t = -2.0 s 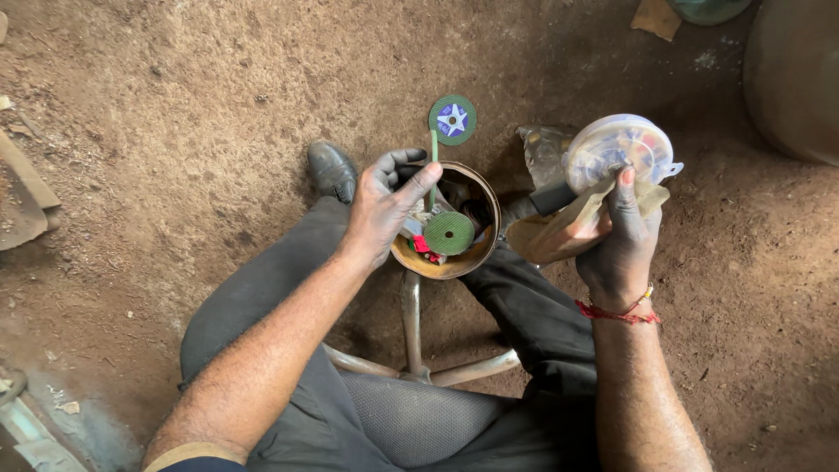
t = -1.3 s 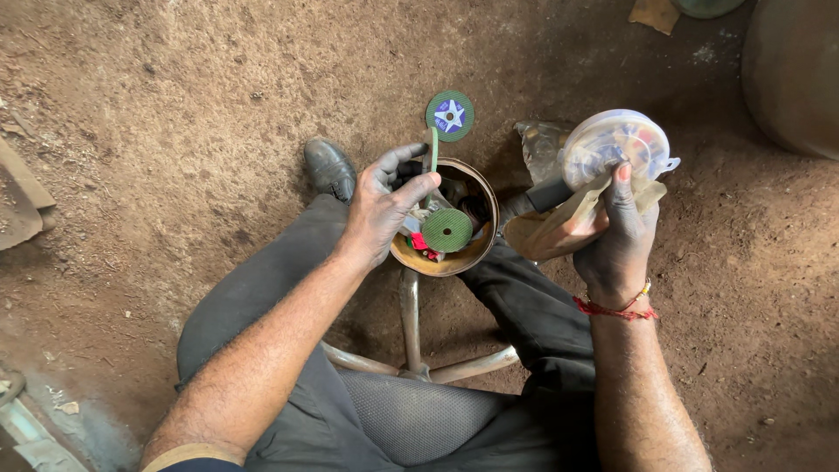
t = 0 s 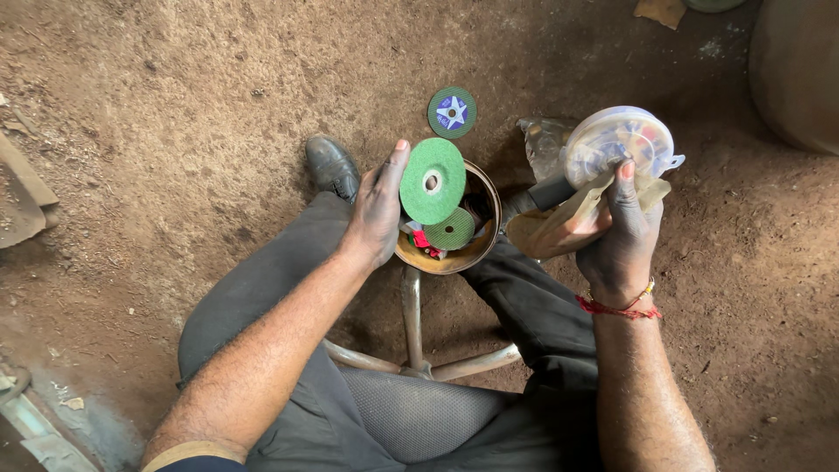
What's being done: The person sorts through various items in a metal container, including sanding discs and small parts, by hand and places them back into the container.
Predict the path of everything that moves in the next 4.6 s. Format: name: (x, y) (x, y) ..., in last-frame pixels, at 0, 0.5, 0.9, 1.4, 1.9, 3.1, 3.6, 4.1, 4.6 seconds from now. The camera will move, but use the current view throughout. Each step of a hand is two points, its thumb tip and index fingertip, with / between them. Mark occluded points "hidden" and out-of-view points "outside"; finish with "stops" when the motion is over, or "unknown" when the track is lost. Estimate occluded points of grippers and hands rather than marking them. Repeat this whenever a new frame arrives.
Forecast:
left hand: (400, 149)/(426, 158) (410, 154)/(429, 162) (418, 163)/(429, 161) (421, 170)/(434, 153) (427, 178)/(428, 153) (433, 175)/(431, 157) stops

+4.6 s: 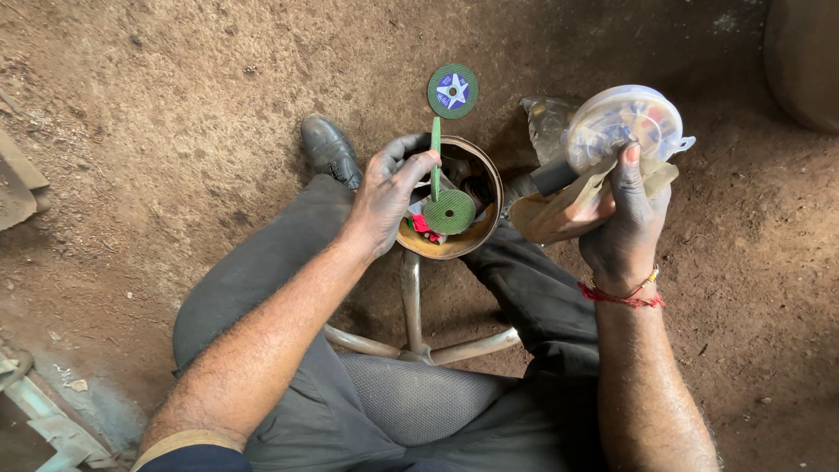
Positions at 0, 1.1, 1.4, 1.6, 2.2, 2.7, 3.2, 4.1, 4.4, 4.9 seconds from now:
thick green grinding disc with orange and silver label: (435, 159) (432, 158) (440, 181) (438, 189) (417, 184) (439, 183) stops
thin green cutting disc with star label: (448, 212) (448, 212) (448, 212) (448, 212) (448, 212) (456, 201) (463, 191) (441, 120) (430, 126) (412, 128)
round clear plastic parts box: (625, 130) (625, 129) (623, 126) (624, 127) (640, 126) (646, 120) (651, 125) (557, 142) (543, 158) (607, 139)
brownish plastic packet: (568, 208) (566, 208) (566, 209) (568, 208) (580, 208) (586, 204) (586, 211) (516, 229) (512, 233) (549, 217)
left hand: (433, 156)/(436, 142) (438, 165)/(432, 145) (440, 210)/(442, 171) (433, 223)/(437, 182) (412, 215)/(426, 196) (442, 225)/(451, 192) (467, 218)/(453, 194) (419, 140)/(424, 122) (411, 137)/(422, 120) (380, 110)/(416, 105)
right hand: (636, 152)/(618, 132) (636, 152)/(618, 132) (635, 151)/(616, 132) (635, 149)/(615, 130) (653, 146)/(627, 130) (661, 144)/(632, 127) (666, 148)/(638, 126) (573, 160)/(552, 143) (559, 166)/(537, 158) (622, 153)/(604, 136)

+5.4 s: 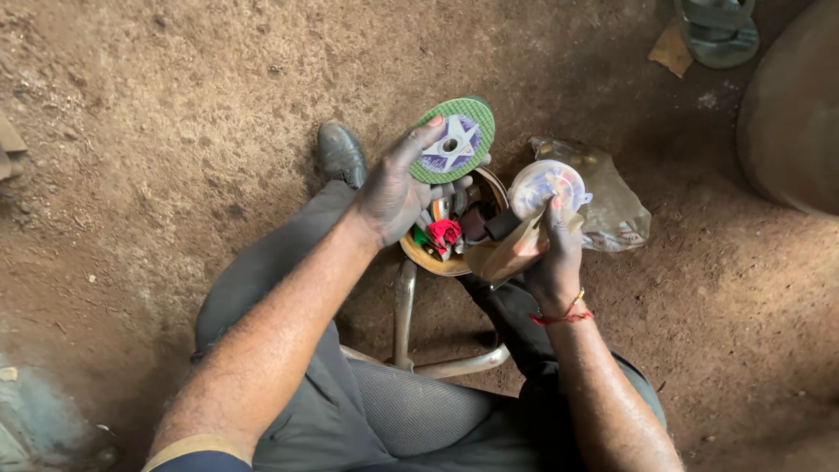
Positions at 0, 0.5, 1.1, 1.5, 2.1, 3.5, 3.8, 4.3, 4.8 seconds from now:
thin green cutting disc with star label: (451, 142) (476, 150) (428, 117) (432, 117) (412, 177) (430, 204) (436, 201) (426, 190) (424, 188)
thin green cutting disc with star label: (482, 116) (482, 116) (482, 116) (487, 107) (485, 170) hidden hidden hidden hidden
round clear plastic parts box: (547, 190) (589, 178) (672, 177) (645, 177) (632, 175) (511, 179) (542, 167) (524, 196) (459, 234)
brownish plastic packet: (514, 249) (564, 244) (694, 144) (620, 131) (648, 187) (417, 238) (389, 237) (373, 230) (373, 230)
left hand: (431, 120)/(466, 123) (421, 138)/(439, 137) (455, 129)/(474, 96) (461, 114)/(471, 96) (458, 179)/(457, 155) (455, 125)/(473, 139) (461, 123)/(477, 135) (445, 116)/(463, 131) (435, 106)/(459, 123)
right hand: (558, 200)/(545, 188) (602, 192)/(588, 177) (685, 193)/(655, 182) (661, 190)/(634, 182) (642, 194)/(615, 184) (503, 188)/(510, 175) (541, 176)/(546, 157) (521, 206)/(528, 189) (439, 244)/(457, 236)

